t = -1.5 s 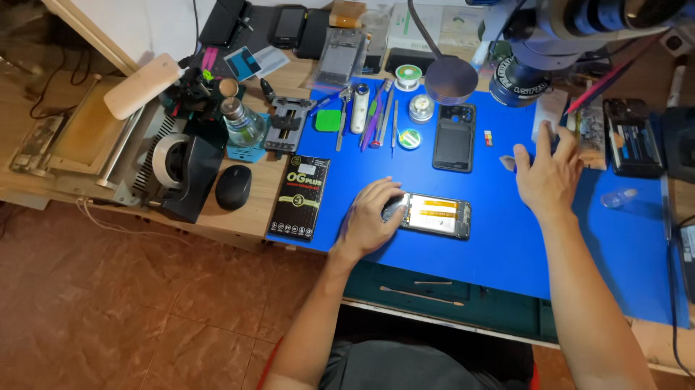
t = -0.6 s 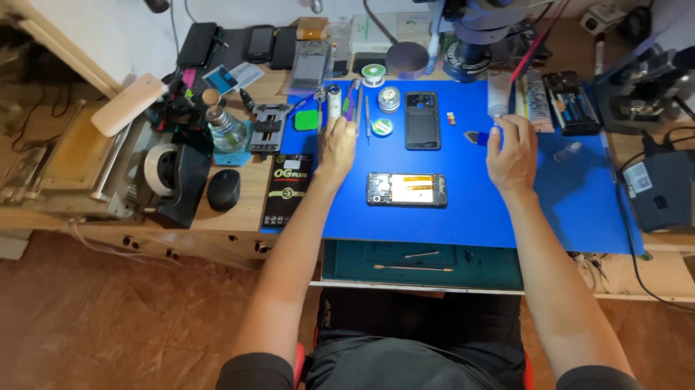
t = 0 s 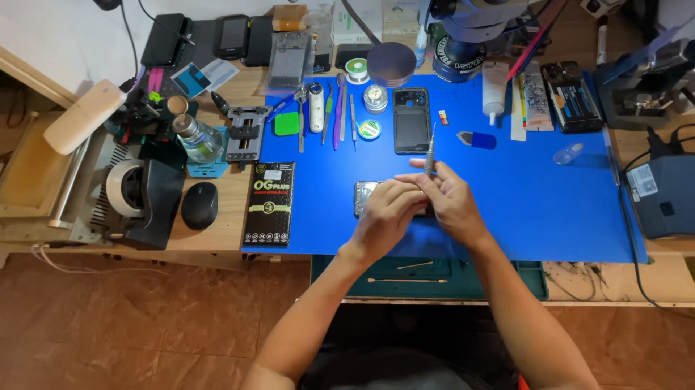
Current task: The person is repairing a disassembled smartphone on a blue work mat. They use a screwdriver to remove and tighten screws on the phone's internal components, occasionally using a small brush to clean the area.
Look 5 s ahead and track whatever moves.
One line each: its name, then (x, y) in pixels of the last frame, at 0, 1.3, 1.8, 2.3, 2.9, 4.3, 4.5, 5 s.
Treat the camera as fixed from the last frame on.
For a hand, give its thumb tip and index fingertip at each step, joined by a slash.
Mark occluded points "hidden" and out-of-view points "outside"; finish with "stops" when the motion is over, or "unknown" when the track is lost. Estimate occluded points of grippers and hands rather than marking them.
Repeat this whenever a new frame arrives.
disassembled smartphone: (391, 199) (391, 199) (391, 199) (391, 199) (391, 199) (424, 188) stops
precision screwdriver: (430, 159) (425, 162) (410, 166) (406, 163) (401, 159) (406, 160) (408, 163) (411, 163)
left hand: (428, 201)/(430, 195) (401, 214)/(390, 161) (400, 213)/(391, 163) (401, 213)/(392, 162) (395, 178)/(397, 172) (402, 180)/(402, 176) stops
right hand: (421, 174)/(412, 158) (428, 166)/(432, 161) (417, 171)/(425, 168) (413, 162)/(417, 161) (413, 169)/(408, 160) (416, 164)/(412, 157) (415, 160)/(420, 157) (414, 155)/(428, 154)

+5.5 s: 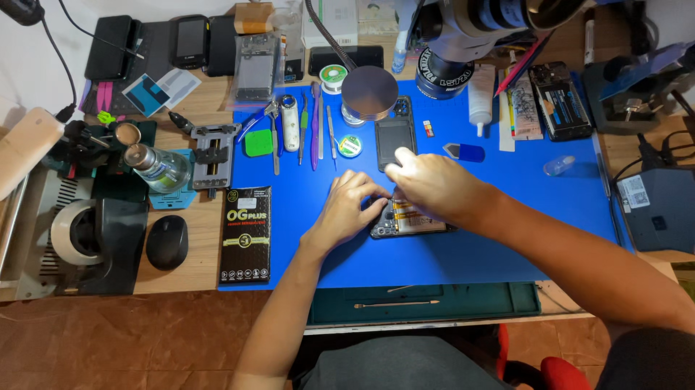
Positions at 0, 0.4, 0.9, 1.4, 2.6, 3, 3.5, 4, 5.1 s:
disassembled smartphone: (410, 217) (414, 216) (375, 214) stops
precision screwdriver: (394, 191) (402, 183) (452, 186) (428, 185) hidden hidden (405, 179) (415, 182) (421, 189)
left hand: (385, 204)/(386, 197) (399, 221)/(390, 194) (373, 247)/(362, 190) (396, 218)/(397, 207) (397, 217)/(394, 207) (401, 196)/(396, 186) (400, 202)/(399, 195) (400, 203)/(400, 192) (394, 166)/(395, 163)
right hand: (398, 191)/(403, 180) (401, 183)/(409, 176) (455, 192)/(453, 182) (426, 187)/(428, 180) (407, 186)/(412, 182) (416, 188)/(420, 175) (416, 185)/(417, 180) (420, 186)/(426, 171) (424, 181)/(443, 193)

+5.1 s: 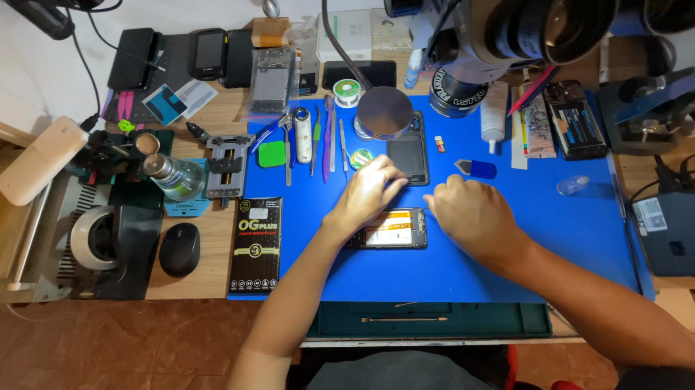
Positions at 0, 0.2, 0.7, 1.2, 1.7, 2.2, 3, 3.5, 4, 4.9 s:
precision screwdriver: (431, 206) (430, 204) (426, 203) (423, 202) (422, 203) (427, 201) (465, 184) (452, 209) (446, 211) hidden
left hand: (404, 181)/(405, 178) (405, 191)/(406, 188) (414, 215)/(418, 207) (409, 209)/(416, 203) (408, 207)/(416, 201) (409, 206)/(416, 200) (428, 209)/(424, 209) (425, 215)/(418, 207) (410, 175)/(406, 172) (382, 165)/(387, 161)
right hand: (434, 197)/(452, 210) (429, 191)/(454, 206) (437, 208)/(436, 196) (425, 200)/(447, 188) (429, 202)/(448, 191) (432, 200)/(446, 192) (468, 191)/(463, 184) (456, 218)/(454, 205) (444, 217)/(445, 207) (422, 213)/(427, 219)

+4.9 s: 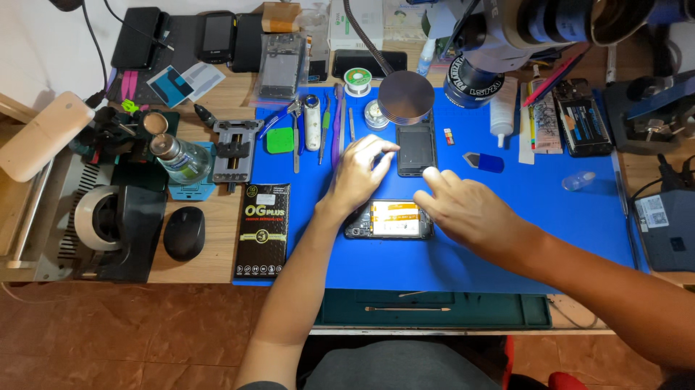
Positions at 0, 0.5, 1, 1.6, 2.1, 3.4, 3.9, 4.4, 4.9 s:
precision screwdriver: hidden hidden hidden hidden (437, 201) (467, 203) (475, 206) (450, 210) (440, 204)
left hand: (395, 153)/(399, 149) (409, 182)/(415, 175) (413, 247)/(416, 202) (422, 216)/(416, 209) (421, 215)/(418, 209) (422, 215)/(420, 207) (421, 204)/(419, 201) (418, 210)/(417, 206) (415, 241)/(422, 194)
right hand: (433, 202)/(438, 207) (442, 200)/(437, 203) (434, 201)/(442, 204) (438, 204)/(440, 192) (446, 208)/(446, 196) (462, 208)/(460, 201) (474, 212)/(474, 205) (459, 211)/(462, 214) (449, 205)/(458, 204)

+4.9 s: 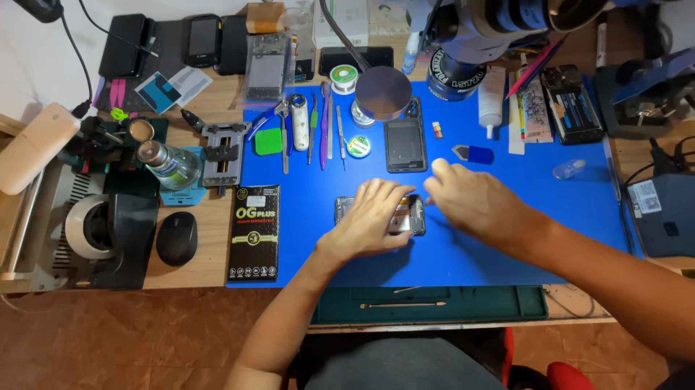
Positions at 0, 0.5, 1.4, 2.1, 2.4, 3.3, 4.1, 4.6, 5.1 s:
precision screwdriver: (428, 200) (418, 196) (447, 184) (431, 201) hidden hidden (424, 195) (421, 191) (420, 190)
left hand: (406, 238)/(411, 191) (409, 212)/(411, 196) (411, 230)/(415, 187) (410, 230)/(413, 187) (410, 231)/(411, 189) (411, 230)/(411, 193) (416, 217)/(417, 190) (403, 206)/(413, 191) (402, 207)/(413, 193)
right hand: (437, 200)/(446, 199) (436, 202)/(435, 198) (454, 186)/(453, 178) (438, 202)/(451, 201) (432, 198)/(433, 203) (430, 201)/(428, 200) (429, 194)/(432, 164) (430, 195)/(424, 175) (426, 192)/(421, 177)

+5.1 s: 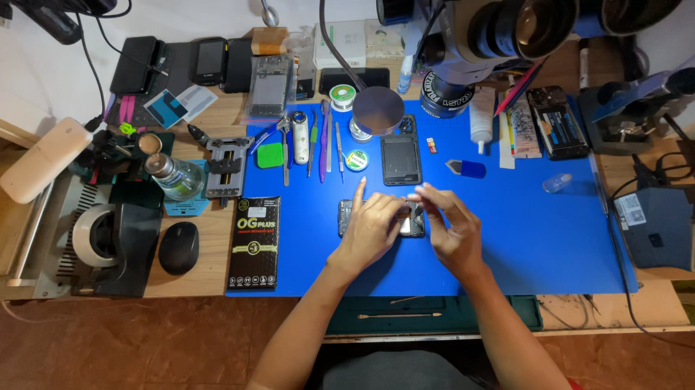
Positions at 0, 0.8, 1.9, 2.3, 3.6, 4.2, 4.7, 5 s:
precision screwdriver: (415, 203) (449, 201) (437, 205) (435, 205) hidden (509, 229) (493, 216) (439, 208)
left hand: (399, 220)/(409, 206) (404, 214)/(410, 207) (402, 215)/(410, 208) (418, 226)/(412, 208) (406, 217)/(420, 199) (372, 253)/(405, 224) (409, 234)/(413, 202) (410, 227)/(405, 196)
right hand: (421, 204)/(415, 190) (441, 210)/(464, 174) (434, 215)/(441, 184) (435, 209)/(431, 185) (425, 259)/(437, 234) (522, 223)/(529, 215) (478, 220)/(508, 195) (434, 219)/(449, 188)

